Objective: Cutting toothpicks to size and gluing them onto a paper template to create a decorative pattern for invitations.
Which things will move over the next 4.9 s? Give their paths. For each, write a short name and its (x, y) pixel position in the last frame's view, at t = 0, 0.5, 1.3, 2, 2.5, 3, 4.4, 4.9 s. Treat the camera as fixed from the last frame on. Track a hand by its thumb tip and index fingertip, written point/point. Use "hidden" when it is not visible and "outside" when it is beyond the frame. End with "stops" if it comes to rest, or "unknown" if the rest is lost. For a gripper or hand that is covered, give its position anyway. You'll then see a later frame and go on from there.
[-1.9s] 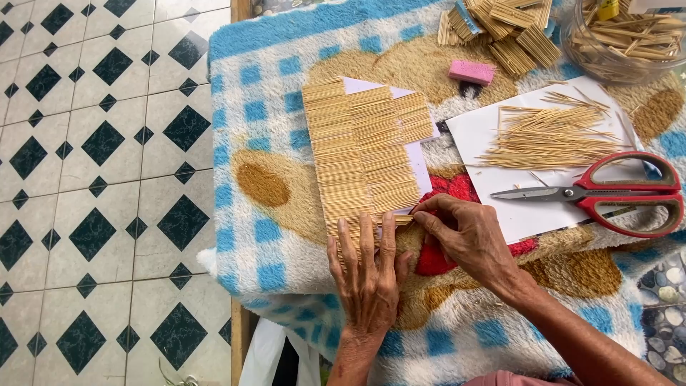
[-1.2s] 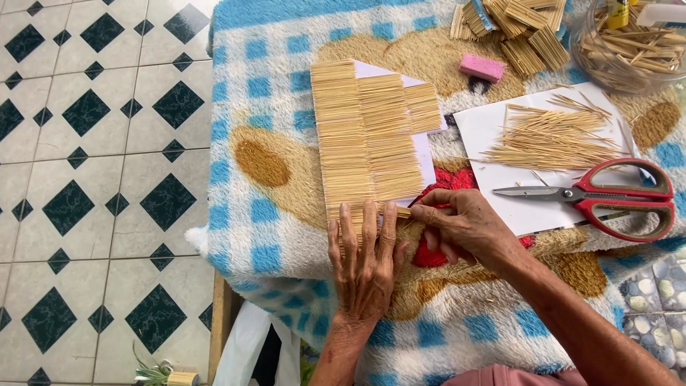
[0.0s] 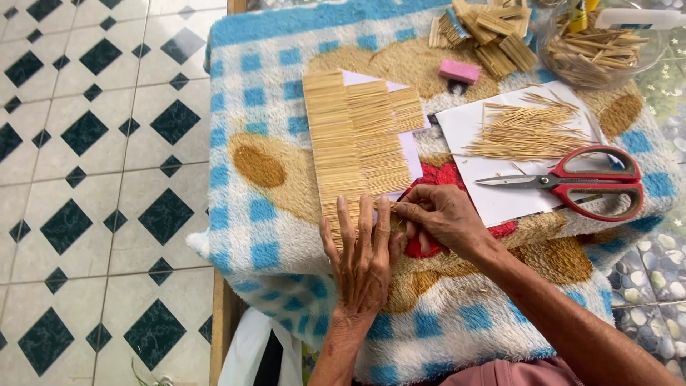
red-handled scissors: (566, 183) (566, 183) (566, 183) (590, 209) (576, 314) (567, 330) (547, 340) (557, 350)
small bunch of toothpicks: (393, 207) (426, 224) (469, 266) (487, 283) (521, 319) (530, 334) (542, 338) (558, 347)
left hand: (399, 232)/(385, 197) (430, 240)/(419, 207) (476, 274)/(477, 271) (500, 291)/(505, 291) (531, 325)/(537, 326) (535, 342)/(536, 334) (555, 349)/(554, 360) (570, 364)/(569, 382)
right hand: (397, 205)/(399, 213) (450, 223)/(444, 229) (592, 204)/(571, 185) (626, 256)/(602, 219) (600, 364)/(590, 313) outside/(597, 325) outside/(572, 341) outside/(593, 368)

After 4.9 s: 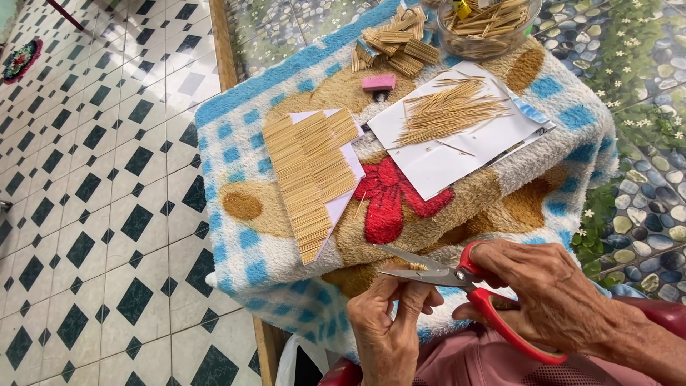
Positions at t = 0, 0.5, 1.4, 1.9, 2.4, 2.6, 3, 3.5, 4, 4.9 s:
red-handled scissors: (472, 282) (469, 277) (475, 275) (482, 278) (479, 265) (465, 269) (463, 272) (459, 270) (466, 275) (467, 276)
small bunch of toothpicks: (418, 267) (425, 266) (431, 263) (441, 271) (417, 260) (405, 259) (408, 259) (406, 259) (416, 269) (412, 267)
left hand: (424, 276)/(436, 293) (434, 275)/(442, 298) (443, 274)/(451, 294) (442, 275)/(456, 289) (416, 265)/(428, 266) (414, 263)/(426, 258) (416, 264)/(429, 264) (414, 263)/(427, 265) (426, 273)/(435, 280) (418, 274)/(427, 270)
right hand: (454, 308)/(478, 283) (461, 313)/(477, 274) (462, 325)/(477, 274) (463, 308)/(490, 285) (465, 322)/(479, 263) (461, 278)/(471, 262) (451, 300)/(473, 268) (454, 301)/(467, 265) (462, 283)/(478, 280) (475, 275)/(480, 272)

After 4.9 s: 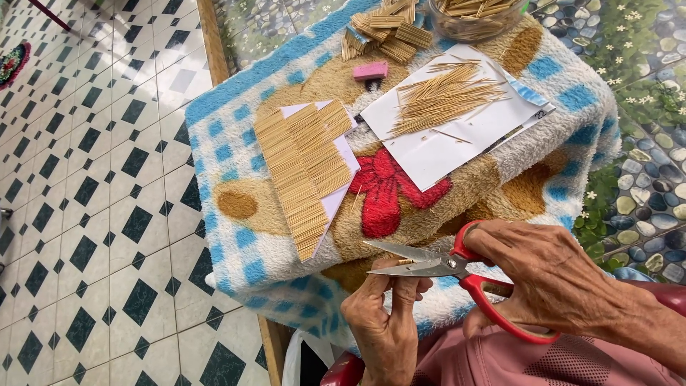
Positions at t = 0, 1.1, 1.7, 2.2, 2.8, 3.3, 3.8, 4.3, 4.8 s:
red-handled scissors: (463, 268) (453, 150) (424, 156) stops
pink sanding block: (370, 71) (370, 71) (370, 71) (362, 69) (352, 125) (489, 293) outside outside outside
small bunch of toothpicks: (405, 263) (404, 251) (376, 246) (357, 240) (355, 252) (407, 313) hidden hidden hidden
left hand: (411, 270)/(421, 264) (410, 254)/(421, 253) (382, 245)/(391, 249) (362, 238)/(377, 241) (366, 252)/(377, 251) (421, 322)/(434, 316) outside/(477, 385) outside outside
right hand: (471, 267)/(476, 264) (464, 167)/(457, 142) (413, 117)/(413, 114) (364, 65)/(370, 56) (367, 130)/(373, 127) (500, 280)/(475, 279) outside/(490, 372) (519, 373)/(492, 354) outside/(503, 362)

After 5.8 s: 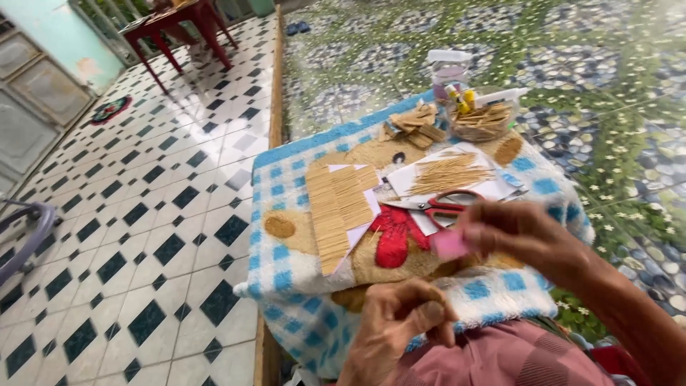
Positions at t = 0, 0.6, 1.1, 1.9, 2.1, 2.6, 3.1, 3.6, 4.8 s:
pink sanding block: (452, 243) (502, 175) (486, 161) (399, 155) stops
small bunch of toothpicks: (434, 297) (393, 265) (378, 263) (389, 257) (393, 260) (396, 259) (398, 267) (400, 273) (374, 223)
left hand: (447, 306)/(455, 316) (403, 272)/(414, 277) (384, 270)/(396, 270) (396, 262)/(403, 264) (402, 266)/(408, 267) (404, 267)/(407, 261) (404, 269)/(396, 275) (409, 278)/(404, 281) (367, 263)/(363, 247)
right hand: (477, 237)/(466, 243) (513, 170)/(513, 167) (495, 157)/(496, 155) (403, 221)/(396, 222) (405, 260)/(396, 255) (404, 259)/(403, 259) (408, 268)/(403, 269) (404, 278)/(411, 277) (379, 222)/(384, 228)

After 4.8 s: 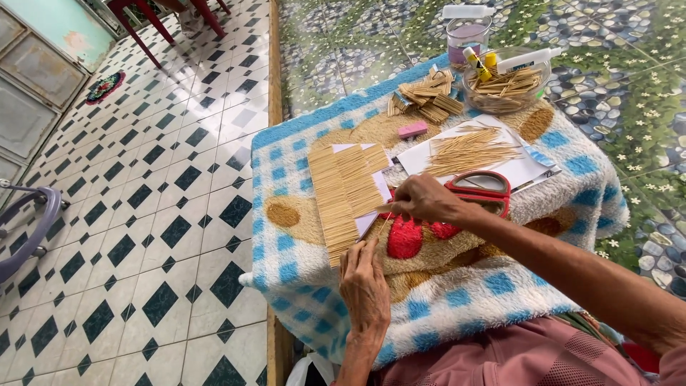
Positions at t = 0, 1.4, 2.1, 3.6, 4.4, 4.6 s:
small bunch of toothpicks: (384, 209) (367, 219) stops
left hand: (377, 255)/(373, 237) (374, 259)/(361, 228) (378, 259)/(363, 225) (375, 256)/(360, 220) stops
right hand: (390, 208)/(395, 213) (374, 219)/(375, 225) (379, 214)/(382, 219) (380, 216)/(379, 213) (386, 232)/(368, 219) (382, 236)/(363, 217)

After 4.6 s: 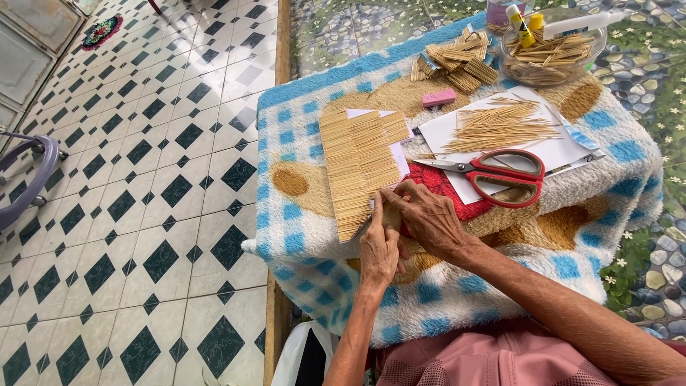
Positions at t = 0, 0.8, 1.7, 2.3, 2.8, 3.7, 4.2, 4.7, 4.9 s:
right hand: (401, 215)/(382, 192) (403, 217)/(381, 193) (405, 214)/(382, 194) (405, 204)/(397, 192) (407, 203)/(397, 195) (408, 199)/(399, 192) stops

